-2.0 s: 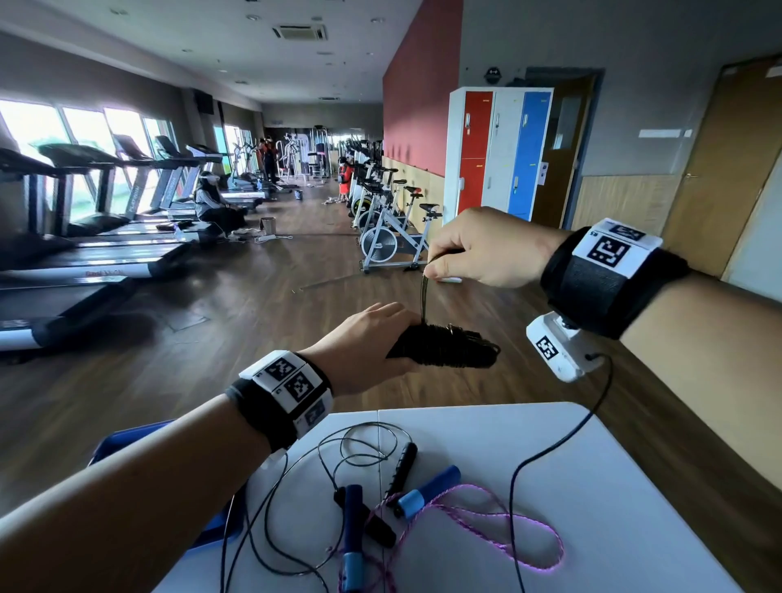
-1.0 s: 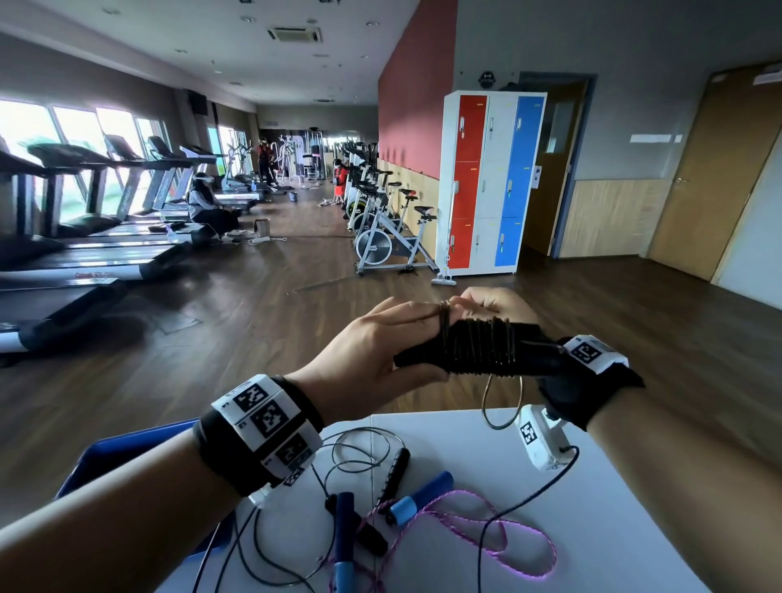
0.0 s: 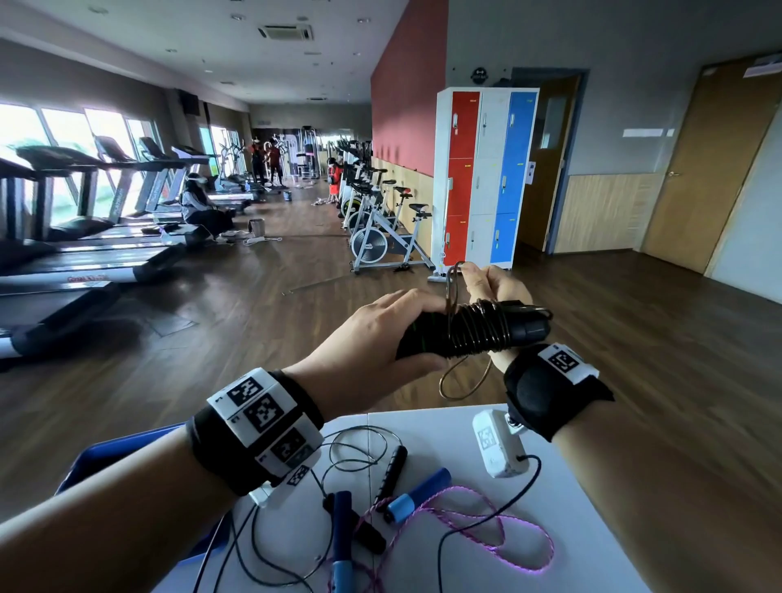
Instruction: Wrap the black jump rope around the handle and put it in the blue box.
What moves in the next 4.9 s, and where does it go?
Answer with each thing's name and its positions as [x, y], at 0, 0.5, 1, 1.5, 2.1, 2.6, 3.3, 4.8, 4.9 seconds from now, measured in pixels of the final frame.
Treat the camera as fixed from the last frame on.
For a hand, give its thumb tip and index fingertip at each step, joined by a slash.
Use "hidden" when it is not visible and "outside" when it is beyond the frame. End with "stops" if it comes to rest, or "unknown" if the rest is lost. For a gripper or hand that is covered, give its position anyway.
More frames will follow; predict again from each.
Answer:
black jump rope with green-marked handles: [474, 329] [477, 306] [426, 316] [458, 352] [473, 324] [445, 310] [422, 317] [404, 308] [402, 310]
left hand: [442, 364]/[443, 311] [442, 341]/[453, 270] [404, 336]/[409, 292] [420, 365]/[447, 329] [434, 344]/[454, 295] [416, 335]/[421, 301] [409, 341]/[415, 320] [398, 344]/[403, 328] [397, 346]/[399, 333]
right hand: [465, 260]/[473, 298] [469, 296]/[461, 299] [421, 381]/[433, 406] [443, 318]/[450, 311] [444, 295]/[448, 297] [433, 343]/[435, 370] [439, 337]/[432, 330] [425, 312]/[418, 301] [417, 322]/[415, 302]

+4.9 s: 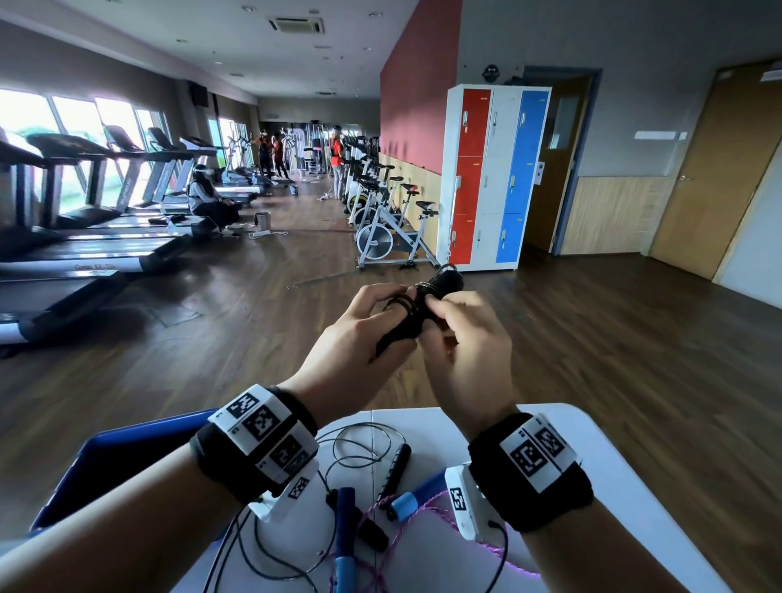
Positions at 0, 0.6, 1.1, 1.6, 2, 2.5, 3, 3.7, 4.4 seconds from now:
black jump rope with green-marked handles: [417, 308] [409, 313] [413, 313] [420, 317] [417, 321] [417, 331] [424, 332] [433, 337] [433, 335]
left hand: [411, 344]/[413, 331] [384, 359]/[400, 335] [399, 365]/[424, 329] [414, 364]/[427, 325] [417, 364]/[425, 317] [409, 368]/[419, 322] [410, 366]/[423, 323] [426, 351]/[430, 330] [407, 349]/[403, 348]
right hand: [431, 320]/[429, 301] [401, 326]/[418, 318] [423, 322]/[423, 318] [429, 318]/[433, 301] [434, 319]/[429, 309] [440, 323]/[437, 313] [440, 320]/[455, 308] [447, 334]/[470, 313] [439, 324]/[466, 304]

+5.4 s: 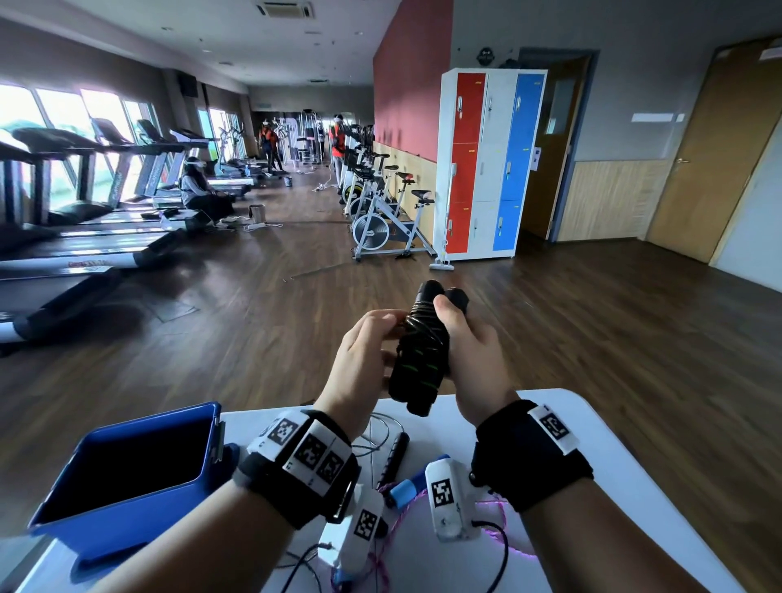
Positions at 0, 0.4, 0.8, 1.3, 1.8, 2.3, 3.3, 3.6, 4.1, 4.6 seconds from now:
black jump rope with green-marked handles: [423, 346] [423, 347] [421, 344] [418, 344] [406, 331] [410, 332] [400, 339] [394, 352] [256, 403] [156, 438]
left hand: [389, 320]/[414, 320] [407, 298]/[423, 328] [413, 297]/[424, 332] [402, 302]/[397, 335] [380, 286]/[387, 297] [388, 284]/[406, 309] [383, 290]/[407, 321] [375, 314]/[393, 336] [219, 398]/[232, 403] [68, 502]/[59, 488]
right hand: [439, 301]/[424, 317] [431, 299]/[413, 315] [432, 299]/[415, 322] [425, 288]/[406, 313] [443, 290]/[406, 305] [416, 290]/[399, 314] [408, 313]/[395, 323] [397, 342]/[392, 338] [257, 392]/[257, 394] [146, 431]/[163, 429]

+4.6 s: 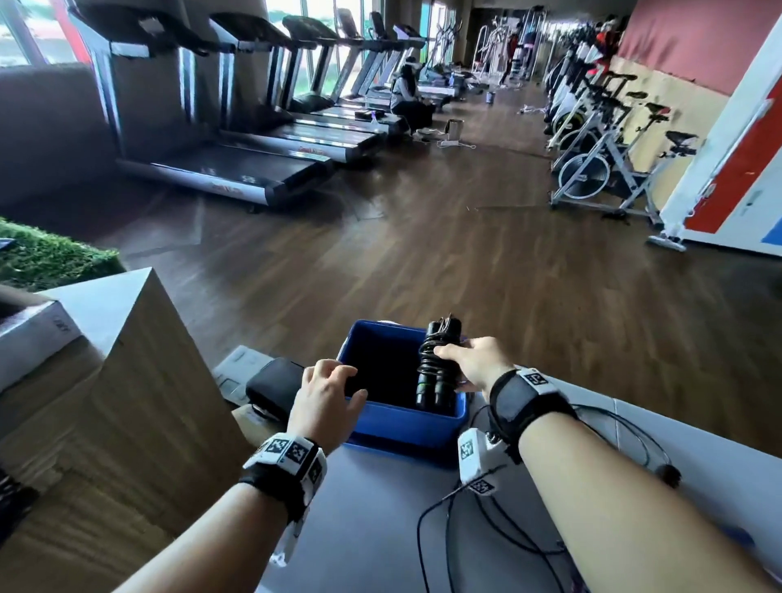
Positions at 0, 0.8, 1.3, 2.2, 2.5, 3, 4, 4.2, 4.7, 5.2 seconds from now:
black jump rope with green-marked handles: [437, 363] [425, 386] hidden hidden hidden hidden hidden hidden hidden hidden
blue plastic box: [401, 385] [401, 385] [401, 385] [401, 380] [402, 381] [385, 401] [355, 459] [343, 463] stops
pink jump rope with blue handles: [745, 544] [745, 544] [745, 544] [745, 544] [745, 544] [745, 544] [745, 544] [745, 544] [745, 544] outside
left hand: [364, 390]/[354, 371] [363, 403]/[339, 375] [363, 401]/[339, 374] [335, 383]/[348, 394] [331, 388]/[336, 398] [312, 416]/[319, 423] [280, 513]/[264, 502] [279, 453]/[267, 437] [561, 454]/[560, 458] [605, 537]/[587, 501]
right hand: [432, 353]/[442, 355] [417, 364]/[432, 365] [428, 375]/[431, 378] [468, 392]/[460, 403] [460, 393]/[451, 408] [450, 413]/[443, 417] [450, 463]/[433, 460] [458, 445]/[447, 459] [643, 515]/[651, 537] [697, 572]/[682, 544]

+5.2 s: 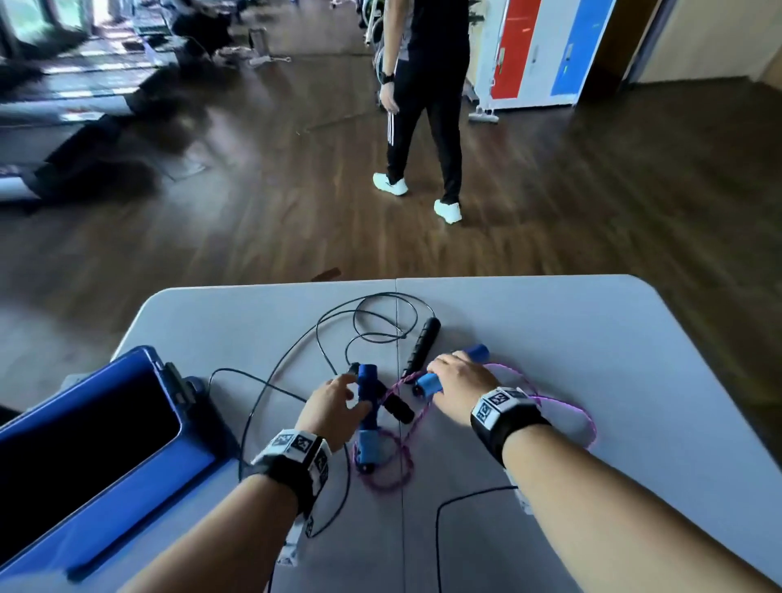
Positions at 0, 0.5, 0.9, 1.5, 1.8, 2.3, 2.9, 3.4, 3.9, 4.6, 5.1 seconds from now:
black jump rope with ribbed handles: [385, 351] [385, 351] [385, 351] [385, 351] [390, 358] [385, 361] [404, 366] [428, 366] [430, 362] [428, 340] [426, 291]
pink jump rope with blue handles: [428, 410] [456, 428] [514, 433] [513, 433] [569, 424] stops
left hand: [366, 403]/[356, 379] [403, 444]/[391, 420] [481, 432]/[456, 413] [401, 394]/[391, 399] [389, 379]/[368, 414] [371, 365]/[373, 377] [391, 370]/[395, 373] [380, 365]/[386, 379] [420, 356]/[432, 356] [407, 387]/[422, 304] [428, 326]/[408, 258]
right hand: [438, 394]/[431, 377] [473, 441]/[471, 423] [518, 436]/[513, 404] [473, 383]/[472, 372] [419, 358]/[437, 356] [403, 360]/[412, 380] [413, 383]/[413, 392] [493, 356]/[489, 384] [435, 358]/[436, 359] [452, 302]/[441, 330] [493, 282]/[463, 324]

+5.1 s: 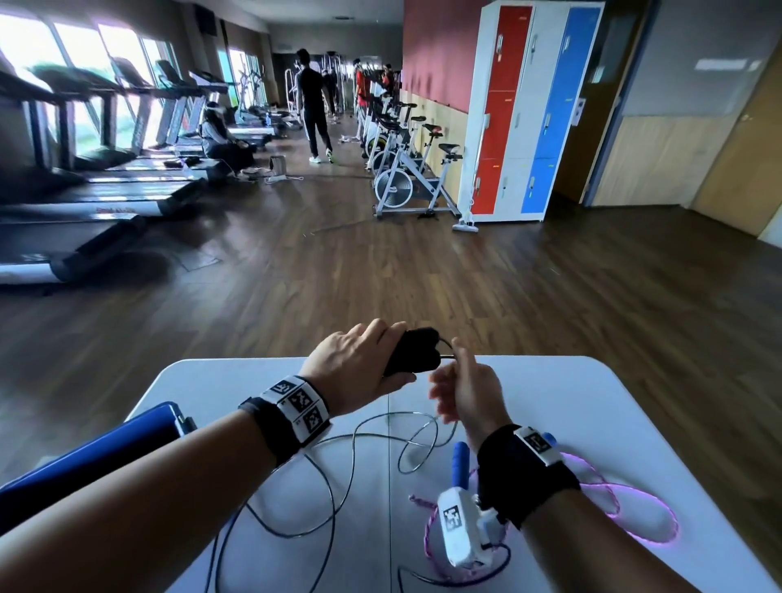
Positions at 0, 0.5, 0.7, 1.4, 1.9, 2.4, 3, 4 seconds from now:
black jump rope with ribbed handles: [412, 352] [417, 339] [421, 344] [402, 306] [376, 263] [407, 265] [401, 257] [381, 231]
left hand: [413, 374]/[399, 326] [419, 356]/[396, 320] [424, 360]/[406, 317] [399, 320]/[382, 286] [363, 279]/[368, 224] [398, 283]/[423, 214] [386, 267]/[387, 236] [371, 249]/[363, 224]
right hand: [459, 343]/[439, 376] [437, 354]/[443, 328] [446, 325]/[433, 331] [438, 307]/[434, 319] [497, 239]/[505, 258] [382, 200]/[423, 211] [432, 182]/[435, 194] [417, 171]/[424, 189]

